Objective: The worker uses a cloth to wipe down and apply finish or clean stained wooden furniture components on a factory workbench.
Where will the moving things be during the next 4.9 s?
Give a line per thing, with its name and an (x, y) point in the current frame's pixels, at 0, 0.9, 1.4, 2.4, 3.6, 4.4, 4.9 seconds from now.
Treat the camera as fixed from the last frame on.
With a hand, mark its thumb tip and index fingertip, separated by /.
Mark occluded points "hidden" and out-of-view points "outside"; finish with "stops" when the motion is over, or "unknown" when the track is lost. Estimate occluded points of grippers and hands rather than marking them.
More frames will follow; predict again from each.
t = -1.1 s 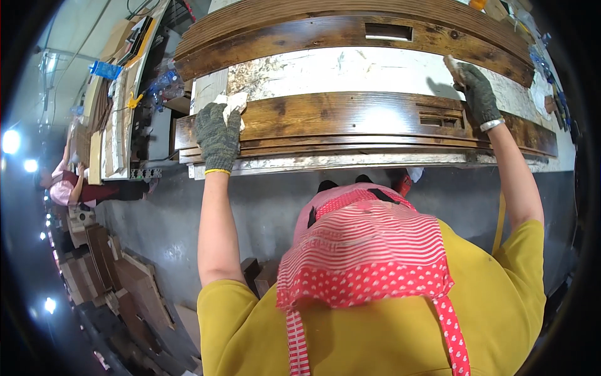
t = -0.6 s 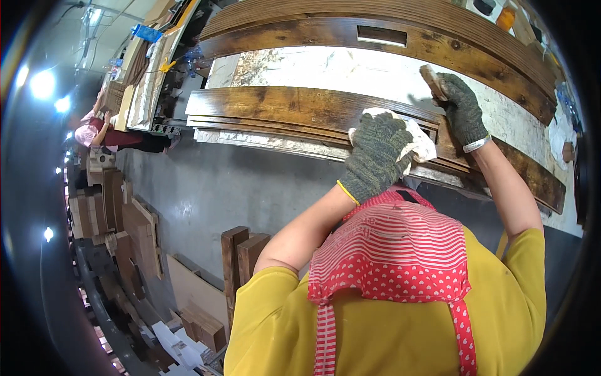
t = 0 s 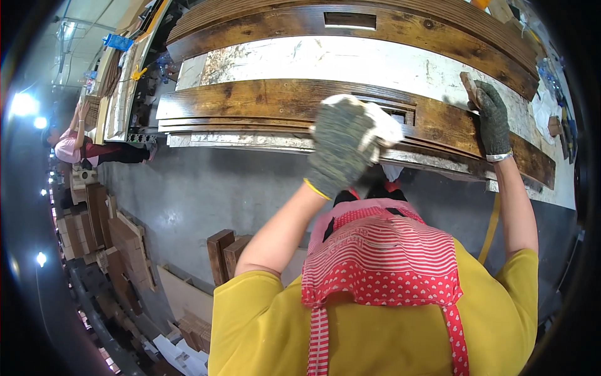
stained white cloth: (380, 122) (462, 147) (455, 141) (524, 171) (471, 148) (482, 158) (519, 140)
small brown sanding block: (469, 88) (493, 112) (514, 121) (523, 127) (554, 134) (540, 133) (565, 133)
left hand: (371, 142)/(371, 123) (471, 165)/(470, 148) (463, 162)/(469, 147) (537, 187)/(539, 174) (487, 144)/(481, 123) (503, 158)/(492, 147) (536, 152)/(525, 130)
right hand: (478, 93)/(472, 86) (507, 115)/(495, 108) (525, 124)/(517, 116) (530, 130)/(523, 121) (561, 137)/(553, 131) (544, 142)/(537, 130) (571, 139)/(564, 129)

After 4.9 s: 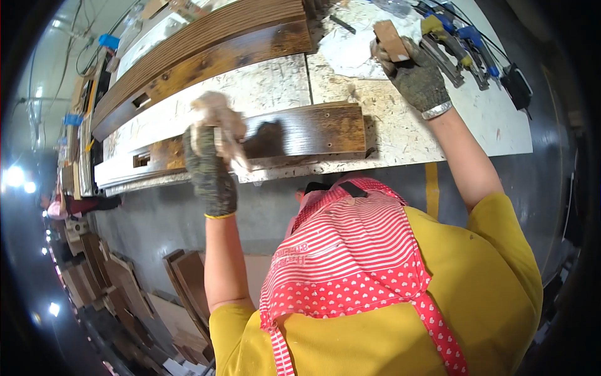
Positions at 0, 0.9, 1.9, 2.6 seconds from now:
stained white cloth: (222, 124) (278, 77) stops
small brown sanding block: (391, 41) (398, 98) (381, 77) (411, 118)
dark stained slotted wooden plank: (254, 136) (213, 142) (210, 162) (250, 140)
left hand: (206, 133)/(197, 118) (159, 178)/(148, 160) (155, 163)/(152, 155) (182, 174)/(172, 133)
right hand: (408, 42)/(390, 38) (414, 103)/(401, 92) (376, 101)/(389, 75) (422, 132)/(417, 121)

